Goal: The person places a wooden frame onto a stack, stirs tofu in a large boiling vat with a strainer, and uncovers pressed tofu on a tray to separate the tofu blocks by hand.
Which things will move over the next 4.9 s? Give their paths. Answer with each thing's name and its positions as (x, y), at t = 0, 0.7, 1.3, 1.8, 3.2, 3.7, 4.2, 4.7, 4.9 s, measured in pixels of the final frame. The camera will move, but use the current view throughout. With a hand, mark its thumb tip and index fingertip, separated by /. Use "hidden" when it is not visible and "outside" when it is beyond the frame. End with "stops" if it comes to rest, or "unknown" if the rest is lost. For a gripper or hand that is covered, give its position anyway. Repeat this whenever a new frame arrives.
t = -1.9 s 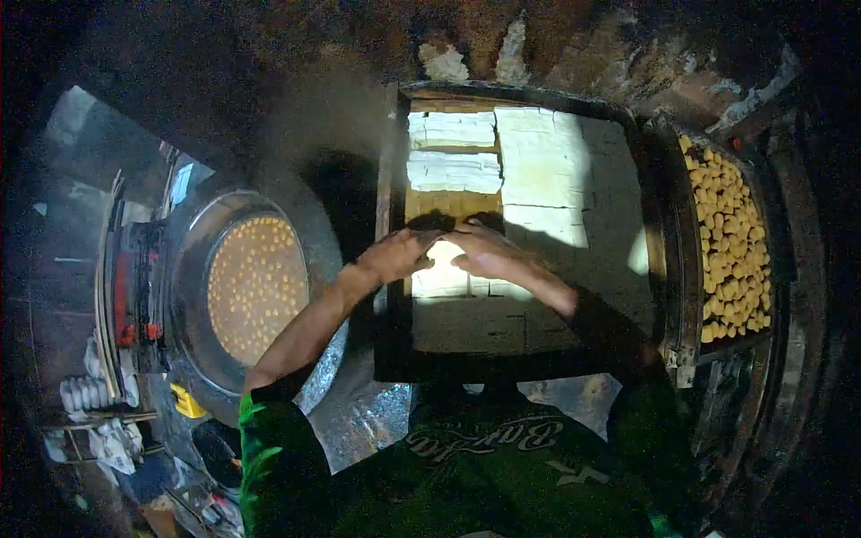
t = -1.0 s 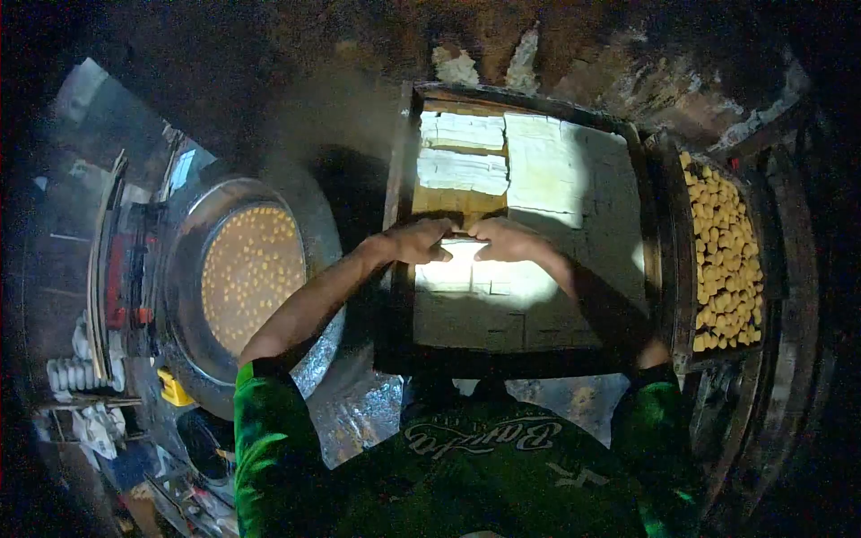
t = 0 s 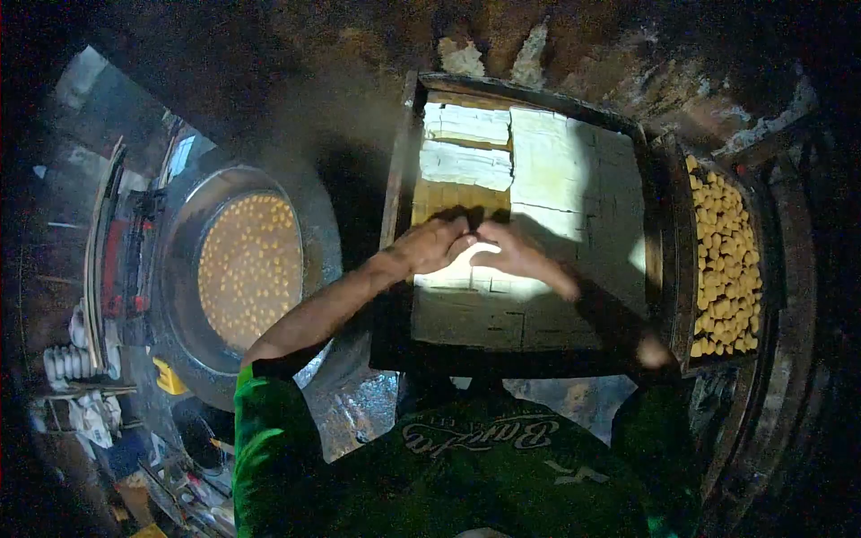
bunch of white tofu blocks: (467, 256) (469, 267) (468, 270) (465, 296) (466, 306) (466, 231) (470, 211) (470, 213) (460, 210)
left hand: (472, 245)/(464, 231) (483, 270)/(465, 252) (475, 261)/(464, 248) (470, 303)/(457, 265) (457, 314)/(461, 283) (468, 258)/(462, 212) (475, 235)/(470, 184) (479, 236)/(476, 188) (445, 230)/(441, 177)
right hand: (471, 263)/(473, 240) (468, 287)/(472, 252) (468, 279)/(476, 255) (465, 315)/(473, 274) (480, 313)/(476, 282) (470, 260)/(470, 205) (487, 242)/(490, 179) (485, 237)/(486, 190) (479, 244)/(482, 184)

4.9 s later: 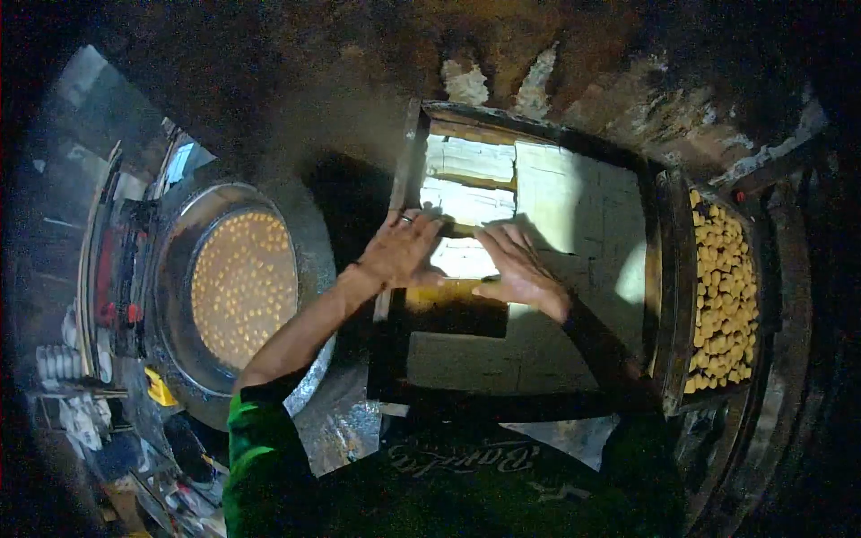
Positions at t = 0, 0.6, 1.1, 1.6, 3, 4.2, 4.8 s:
bunch of white tofu blocks: (461, 257) (447, 255) (444, 256) (446, 256) (459, 259) stops
left hand: (445, 278)/(442, 221) (422, 274)/(426, 231) (414, 268)/(423, 228) (416, 274)/(424, 223) (455, 363)/(455, 336) (425, 372)/(447, 342) (415, 384)/(439, 358)
right hand: (479, 292)/(485, 230) (444, 280)/(448, 225) (431, 275)/(438, 234) (433, 276)/(441, 235) (484, 360)/(463, 333) (461, 383)/(452, 352) (494, 382)/(495, 352)

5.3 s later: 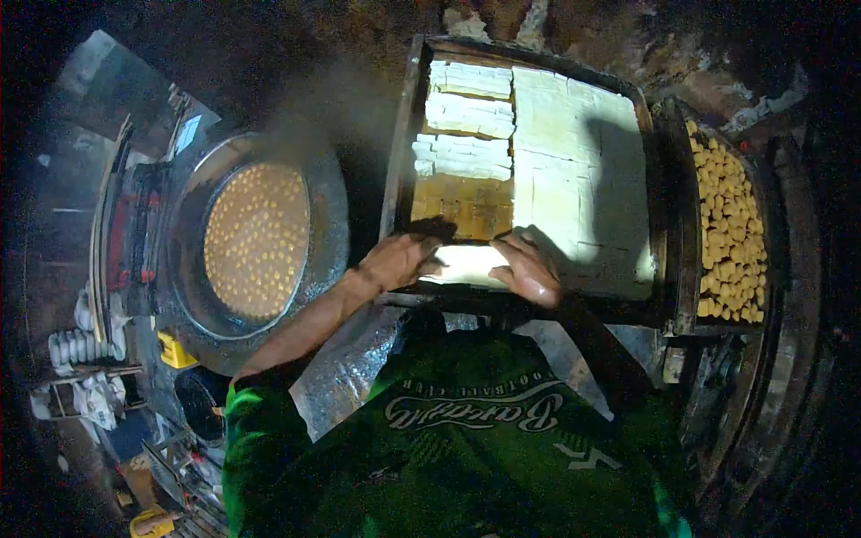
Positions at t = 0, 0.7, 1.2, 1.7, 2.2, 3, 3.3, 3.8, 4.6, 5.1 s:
left hand: (437, 264)/(438, 246) (442, 272)/(455, 238) (448, 276)/(459, 249) (449, 257)/(460, 221) (436, 275)/(456, 254) (422, 275)/(431, 257) (430, 274)/(439, 258) (440, 278)/(453, 263) (437, 271)/(456, 256) (453, 264)/(453, 222)
right hand: (497, 267)/(496, 241) (478, 274)/(479, 252) (487, 281)/(476, 252) (483, 254)/(476, 226) (491, 271)/(487, 263) (490, 286)/(486, 272) (489, 286)/(483, 270) (485, 286)/(477, 271) (490, 279)/(482, 266) (476, 268)/(478, 225)

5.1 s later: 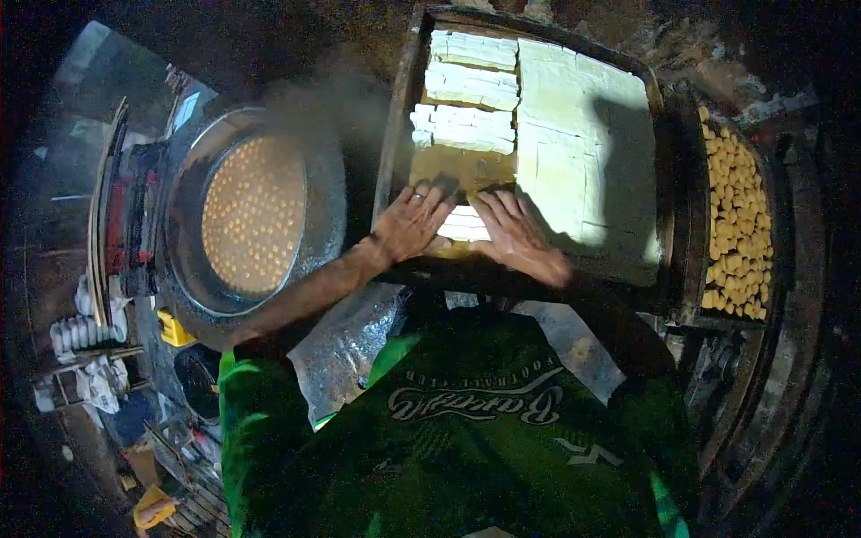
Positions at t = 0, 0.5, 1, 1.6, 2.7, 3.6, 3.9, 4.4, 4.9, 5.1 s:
bunch of white tofu blocks: (461, 223) (463, 219) (467, 218) (465, 174) (451, 168) (479, 166) stops
left hand: (450, 240)/(451, 196) (450, 243)/(457, 189) (451, 236)/(455, 198) (451, 186)/(458, 152) (429, 189)/(435, 141) (561, 61)/(546, 46) (531, 57)/(528, 46) (550, 52)/(555, 43) (557, 48)/(555, 40) (562, 50)/(556, 43)
right hand: (475, 245)/(477, 200) (467, 235)/(470, 199) (470, 239)/(479, 198) (463, 198)/(463, 146) (454, 196)/(454, 147) (587, 68)/(584, 57) (578, 61)/(568, 51) (591, 59)/(571, 45) (584, 59)/(566, 46) (584, 60)/(572, 52)

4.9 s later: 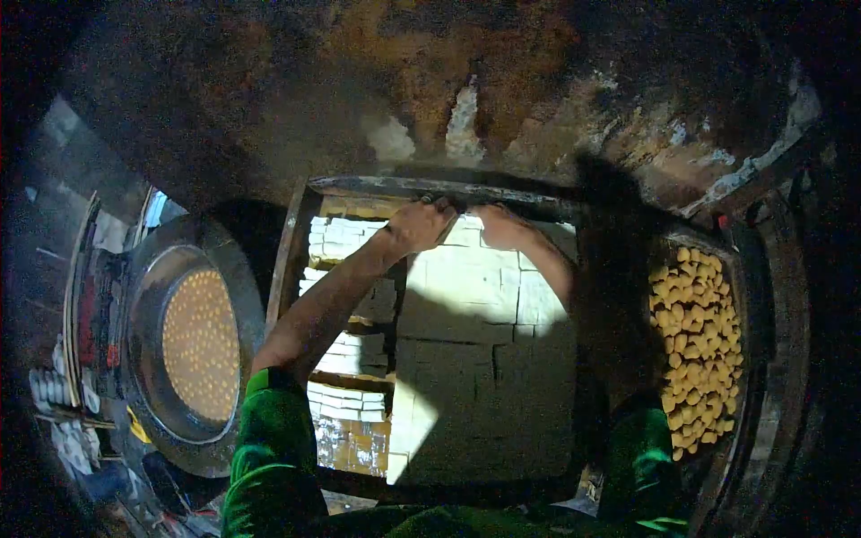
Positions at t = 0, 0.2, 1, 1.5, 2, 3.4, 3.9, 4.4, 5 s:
bunch of white tofu blocks: (464, 231) (463, 229) (469, 226) (467, 236) (452, 238) (479, 232) (459, 237) (459, 255) (462, 262)
left hand: (449, 225)/(449, 212) (457, 224)/(453, 212) (461, 233)/(448, 215) (461, 232)/(463, 218) (441, 249)/(446, 219) (466, 237)/(472, 219) (456, 241)/(449, 222) (457, 258)/(451, 236) (461, 272)/(456, 243)
right hand: (488, 227)/(469, 209) (489, 228)/(476, 215) (481, 233)/(476, 218) (480, 242)/(473, 223) (462, 247)/(451, 220) (469, 237)/(464, 223) (455, 250)/(460, 226) (456, 265)/(464, 240) (456, 289)/(461, 245)

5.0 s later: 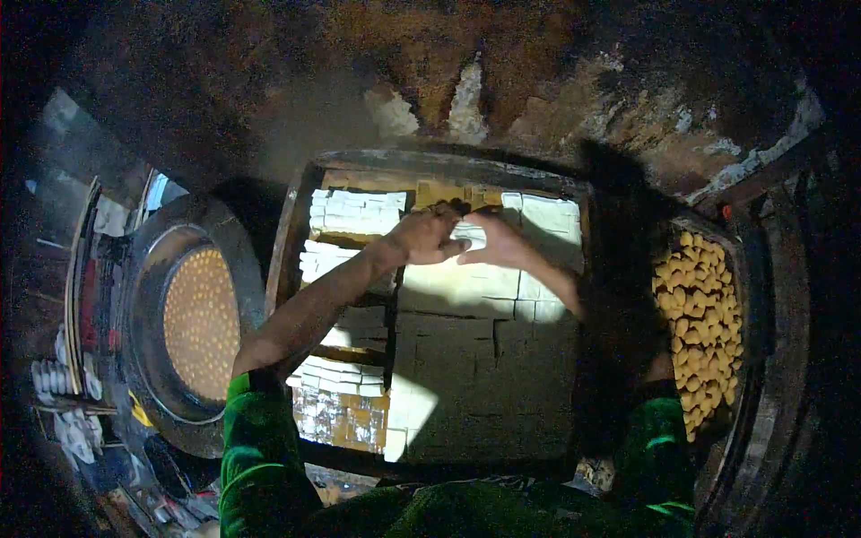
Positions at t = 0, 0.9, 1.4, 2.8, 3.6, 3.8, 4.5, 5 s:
bunch of white tofu blocks: (464, 235) (462, 237) (459, 254) (461, 224) (469, 216) (470, 215) (458, 216) (445, 213)
left hand: (463, 245)/(458, 216) (461, 237)/(465, 221) (471, 264)/(440, 247) (461, 251)/(459, 204) (473, 238)/(466, 196) (474, 234)/(469, 193) (442, 247)/(435, 189) (428, 238)/(429, 187)
right hand: (458, 261)/(463, 218) (457, 254)/(464, 226) (456, 284)/(461, 238) (460, 260)/(457, 193) (491, 238)/(482, 200) (484, 233)/(480, 196) (481, 248)/(478, 180) (448, 240)/(448, 194)

